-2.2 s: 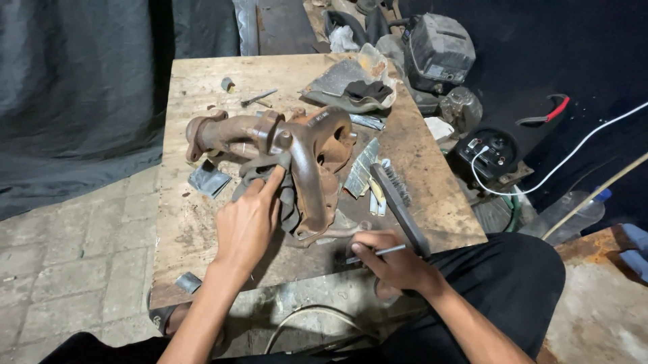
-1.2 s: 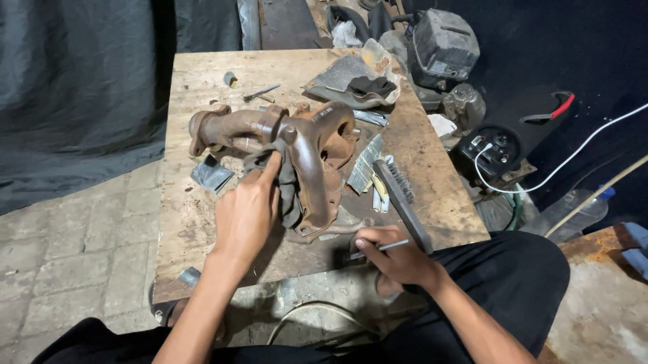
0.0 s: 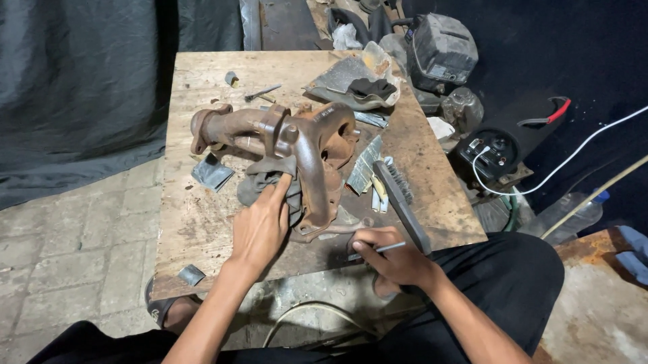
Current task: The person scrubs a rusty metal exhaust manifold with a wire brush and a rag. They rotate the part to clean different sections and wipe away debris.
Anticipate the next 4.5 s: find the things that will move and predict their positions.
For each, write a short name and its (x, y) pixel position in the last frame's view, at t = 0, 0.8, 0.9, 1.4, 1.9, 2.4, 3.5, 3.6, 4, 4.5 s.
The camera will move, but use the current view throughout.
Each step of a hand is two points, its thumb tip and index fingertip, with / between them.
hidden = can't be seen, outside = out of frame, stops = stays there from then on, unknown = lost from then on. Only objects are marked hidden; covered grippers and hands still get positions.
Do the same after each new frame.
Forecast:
left hand: (280, 204)/(290, 173) (291, 210)/(293, 173) (293, 208)/(296, 174) (298, 202)/(296, 163) (302, 204)/(293, 162) (294, 214)/(287, 170) (305, 211)/(288, 160) (306, 212)/(289, 160) (307, 220)/(290, 168) (303, 226)/(287, 171)

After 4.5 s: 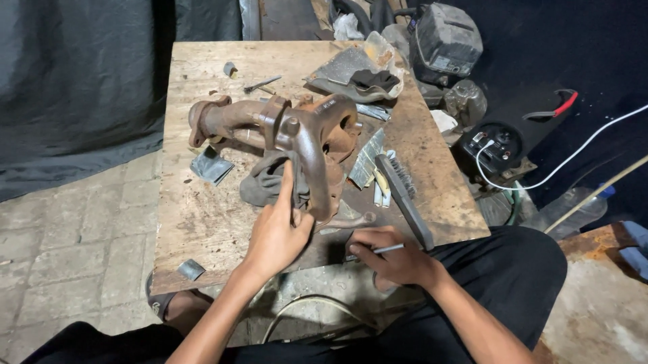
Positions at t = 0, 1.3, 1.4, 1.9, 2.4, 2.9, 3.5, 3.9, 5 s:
grey rag: (270, 179) (270, 175) (269, 174) (273, 178) (271, 183) (276, 181) (266, 176) (280, 186) (266, 212)
small thin-handled wire brush: (375, 252) (373, 255) (373, 255) (379, 255) (379, 258) (379, 259) (378, 258) (376, 257) (324, 181)
left hand: (304, 221)/(287, 164) (296, 211)/(284, 157) (300, 207)/(286, 152) (310, 211)/(285, 158) (312, 204)/(300, 188) (268, 182)/(262, 154) (279, 186)/(279, 156) (283, 197)/(290, 175) (264, 128)/(270, 97)
right hand: (354, 240)/(350, 250) (354, 243)/(342, 245) (354, 245)/(338, 243) (355, 242)/(358, 260) (356, 248)/(358, 262) (357, 255)/(358, 259) (357, 258)/(358, 258) (353, 246)/(355, 254) (306, 151)/(295, 159)

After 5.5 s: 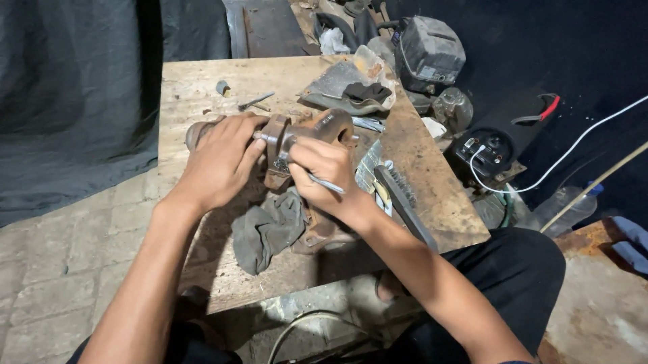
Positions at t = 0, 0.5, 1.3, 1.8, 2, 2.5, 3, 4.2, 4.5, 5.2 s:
small thin-handled wire brush: (316, 180) (315, 177) (334, 171) (337, 182) (326, 178) (316, 177) (314, 197) (322, 196) (331, 198) (334, 190)
right hand: (290, 153)/(298, 173) (296, 152)/(294, 171) (316, 156)/(307, 170) (321, 168)/(312, 175) (313, 164)/(290, 166) (301, 155)/(290, 168) (288, 162)/(295, 185) (299, 166)/(296, 181) (315, 174)/(312, 193) (317, 166)/(311, 185)

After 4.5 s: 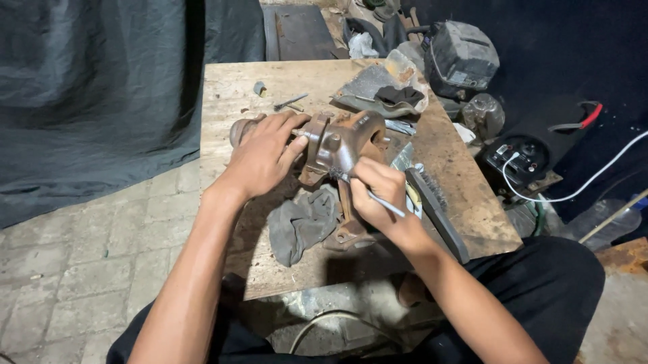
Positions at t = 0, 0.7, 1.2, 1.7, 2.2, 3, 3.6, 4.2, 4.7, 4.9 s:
small thin-handled wire brush: (369, 194) (372, 186) (351, 159) (364, 173) (353, 166) (363, 183) (363, 182) (346, 176) (349, 178) (363, 187)
right hand: (354, 170)/(351, 188) (357, 163)/(350, 181) (340, 150)/(331, 158) (347, 157)/(346, 176) (339, 149)/(338, 165) (345, 157)/(343, 176) (346, 158)/(339, 171) (331, 150)/(324, 165) (334, 151)/(327, 169) (348, 162)/(344, 181)

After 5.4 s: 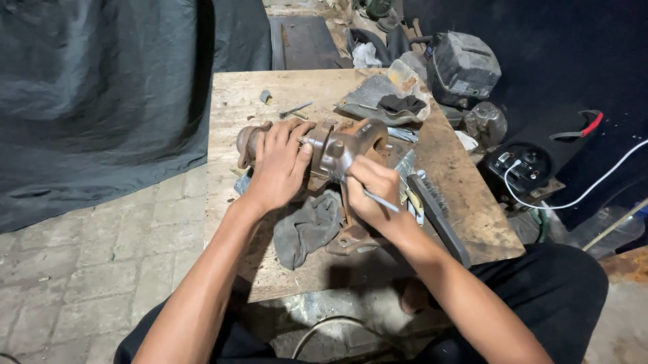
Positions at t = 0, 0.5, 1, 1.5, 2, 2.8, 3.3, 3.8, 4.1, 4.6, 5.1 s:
small thin-handled wire brush: (367, 193) (365, 188) (364, 183) (352, 190) (352, 188) (366, 197) (367, 193) stops
right hand: (353, 168)/(346, 184) (348, 161)/(342, 178) (346, 156)/(339, 173) (340, 159)/(334, 178) (340, 161)/(331, 177) (349, 171)/(345, 186) (353, 167)/(346, 184) (351, 166)/(343, 184) (350, 163)/(343, 181) (358, 165)/(353, 183) (359, 168)/(353, 186)

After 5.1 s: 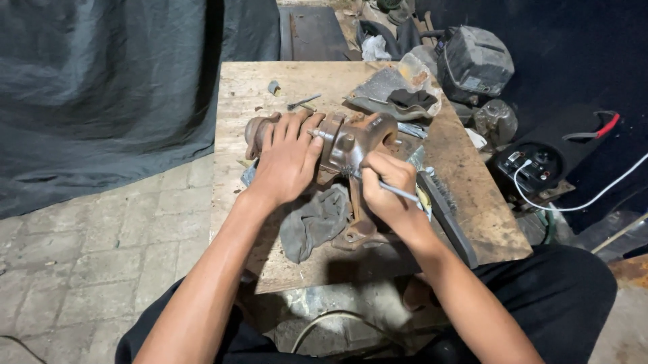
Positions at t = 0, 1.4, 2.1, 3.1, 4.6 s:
small thin-handled wire brush: (381, 184) (363, 180) (358, 187) (357, 147) (367, 163)
right hand: (370, 162)/(364, 180) (348, 154)/(342, 171) (344, 159)/(341, 178) (345, 143)/(331, 144) (352, 157)/(338, 159)

